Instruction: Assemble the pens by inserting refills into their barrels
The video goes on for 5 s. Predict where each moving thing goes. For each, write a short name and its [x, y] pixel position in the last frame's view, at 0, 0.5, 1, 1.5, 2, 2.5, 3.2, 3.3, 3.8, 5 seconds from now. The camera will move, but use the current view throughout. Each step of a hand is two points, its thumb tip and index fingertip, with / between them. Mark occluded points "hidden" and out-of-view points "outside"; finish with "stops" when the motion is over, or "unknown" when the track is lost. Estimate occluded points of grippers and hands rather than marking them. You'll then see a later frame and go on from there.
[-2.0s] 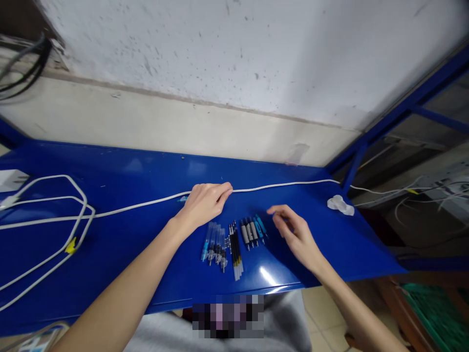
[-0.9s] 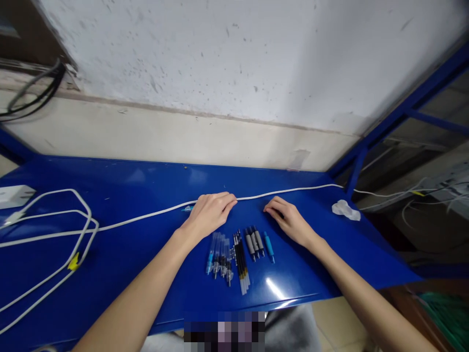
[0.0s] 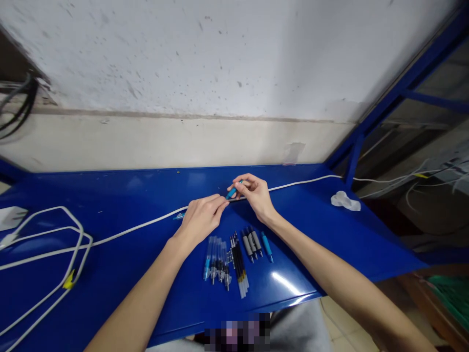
blue pen grip section: [234, 191] [237, 191] [235, 192] [237, 192] [239, 192] [242, 192] [243, 195] [242, 191] [245, 193] [236, 199]
clear pen barrel with blue clip: [181, 215] [181, 212] [181, 212] [189, 205] [205, 199] [206, 197] [228, 196] [221, 194] [229, 196] [226, 199]
left hand: [227, 202]/[227, 208] [225, 199]/[226, 202] [225, 198]/[226, 202] [219, 207]/[234, 183] [227, 213]/[243, 179] [226, 202]/[238, 178] [224, 198]/[228, 197] [224, 199]/[227, 195] [230, 202]/[231, 202] [223, 198]/[223, 204]
right hand: [236, 182]/[237, 182] [239, 189]/[240, 186] [237, 191]/[238, 190] [226, 208]/[220, 207] [227, 201]/[222, 197] [231, 197]/[231, 192] [241, 189]/[240, 202] [238, 193]/[236, 196] [235, 196]/[238, 199] [236, 193]/[241, 208]

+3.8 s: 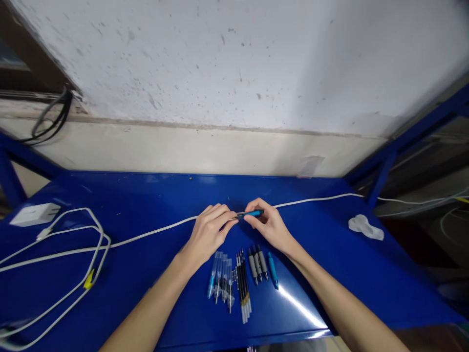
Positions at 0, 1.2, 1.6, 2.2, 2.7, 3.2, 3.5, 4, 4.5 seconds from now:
blue pen grip section: [254, 213] [245, 216] [246, 213] [213, 234] [190, 251] [188, 233] stops
clear pen barrel with blue clip: [238, 214] [236, 215] [234, 214] [198, 244] [177, 260] [175, 261] stops
left hand: [238, 220]/[239, 219] [231, 214]/[231, 219] [239, 218]/[236, 215] [204, 250]/[209, 239] [181, 264]/[186, 248] [179, 250]/[187, 234] [188, 268]/[197, 253] [216, 264]/[220, 254] [215, 258]/[220, 245]
right hand: [244, 215]/[247, 216] [245, 209]/[248, 224] [244, 211]/[243, 215] [259, 198]/[253, 209] [256, 201]/[254, 209] [273, 210]/[268, 213] [291, 243]/[286, 229] [275, 249]/[268, 240] [278, 252]/[267, 242]

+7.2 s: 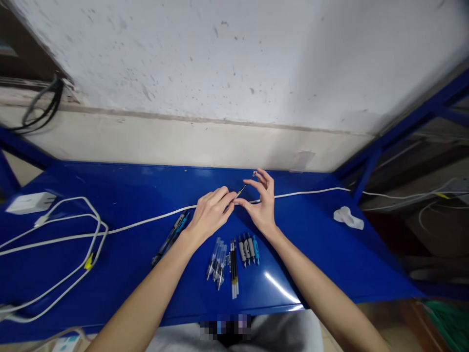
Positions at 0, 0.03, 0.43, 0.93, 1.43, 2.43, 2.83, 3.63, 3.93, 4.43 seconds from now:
clear pen barrel with blue clip: hidden hidden [230, 196] [233, 201] [234, 202] [236, 203] [235, 204] hidden hidden hidden
black ink refill: [243, 189] [243, 189] [244, 192] [238, 201] [239, 202] [241, 203] [241, 205] hidden hidden hidden
left hand: [234, 200]/[238, 195] [235, 200]/[238, 195] [236, 199]/[236, 197] [233, 201]/[235, 199] [239, 206]/[238, 208] [236, 204]/[234, 206] stops
right hand: [238, 195]/[245, 183] [239, 195]/[245, 183] [255, 189]/[251, 186] [242, 198]/[246, 190] [240, 200]/[247, 196] [252, 197]/[251, 193] [249, 197]/[247, 195] [228, 268]/[230, 265] [227, 267]/[227, 255] [225, 259]/[226, 255]

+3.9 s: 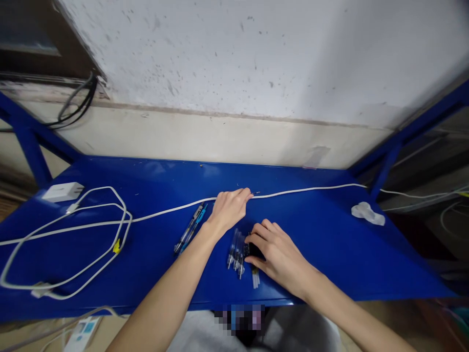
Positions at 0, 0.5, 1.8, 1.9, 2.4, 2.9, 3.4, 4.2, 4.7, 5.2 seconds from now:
blue pen grip section: [273, 240] [273, 240] [273, 240] [273, 240] [273, 240] [273, 240] [273, 240] [273, 240] [288, 185] [262, 193]
small metal spring: hidden hidden [251, 235] [256, 214] [256, 191] [255, 194] hidden hidden hidden hidden
right hand: [246, 257]/[245, 246] [243, 249]/[244, 245] [250, 234]/[251, 229] [253, 219]/[255, 215] [259, 189]/[261, 187] [257, 192]/[259, 191] [255, 196]/[254, 205] [273, 268]/[274, 215] [297, 171]/[285, 190] [271, 177]/[261, 190]

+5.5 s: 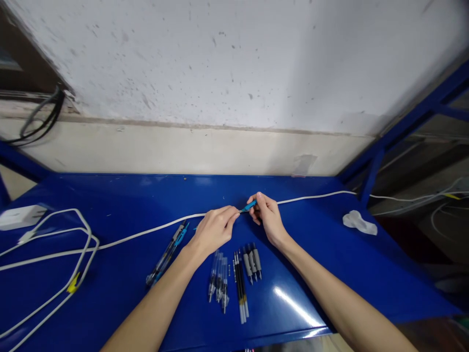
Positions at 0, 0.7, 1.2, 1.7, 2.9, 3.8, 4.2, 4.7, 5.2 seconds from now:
blue pen grip section: [248, 206] [239, 210] [245, 209] [251, 207] [248, 208] [224, 209] [200, 242] [191, 234] [191, 234]
clear pen barrel with blue clip: hidden hidden [208, 220] [236, 208] [232, 209] [211, 220] [182, 265] [166, 265] [166, 265]
clear pen barrel with black clip: [213, 277] [213, 277] [213, 277] [213, 277] [213, 277] [213, 277] [213, 277] [213, 277] [216, 262]
left hand: [236, 214]/[240, 220] [232, 215]/[239, 198] [235, 224]/[253, 197] [237, 215]/[246, 199] [230, 208]/[234, 212] [211, 223]/[211, 219] [192, 257]/[188, 255] [204, 263]/[207, 259] [214, 258]/[211, 260]
right hand: [257, 191]/[248, 203] [243, 208]/[238, 207] [240, 213]/[235, 218] [241, 210]/[240, 209] [240, 210]/[241, 209] [264, 191]/[253, 201] [256, 196]/[250, 209] [254, 199]/[251, 214] [252, 201]/[250, 216]

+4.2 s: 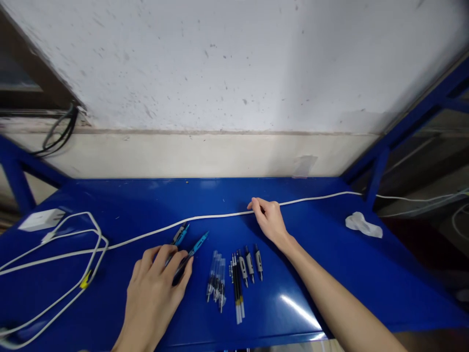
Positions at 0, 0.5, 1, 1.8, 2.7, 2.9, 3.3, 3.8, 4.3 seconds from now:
blue pen grip section: [199, 243] [190, 236] stops
clear pen barrel with blue clip: [181, 266] [166, 265] stops
clear pen barrel with black clip: [212, 276] [212, 276] [214, 264] [242, 200] hidden hidden hidden hidden hidden
left hand: [190, 258]/[186, 256] [202, 264]/[205, 260] [211, 260]/[209, 262] [236, 201]/[244, 195] [227, 214]/[240, 205] [227, 213]/[240, 205] [228, 212]/[240, 205] [226, 210]/[239, 204] [225, 209]/[237, 202]
right hand: [252, 199]/[248, 211] [251, 201]/[248, 216] [249, 203]/[248, 218] [248, 202]/[249, 216] [255, 246]/[250, 234] [247, 264]/[245, 236] [238, 330]/[230, 249] [238, 321]/[224, 247] [236, 318]/[225, 245]

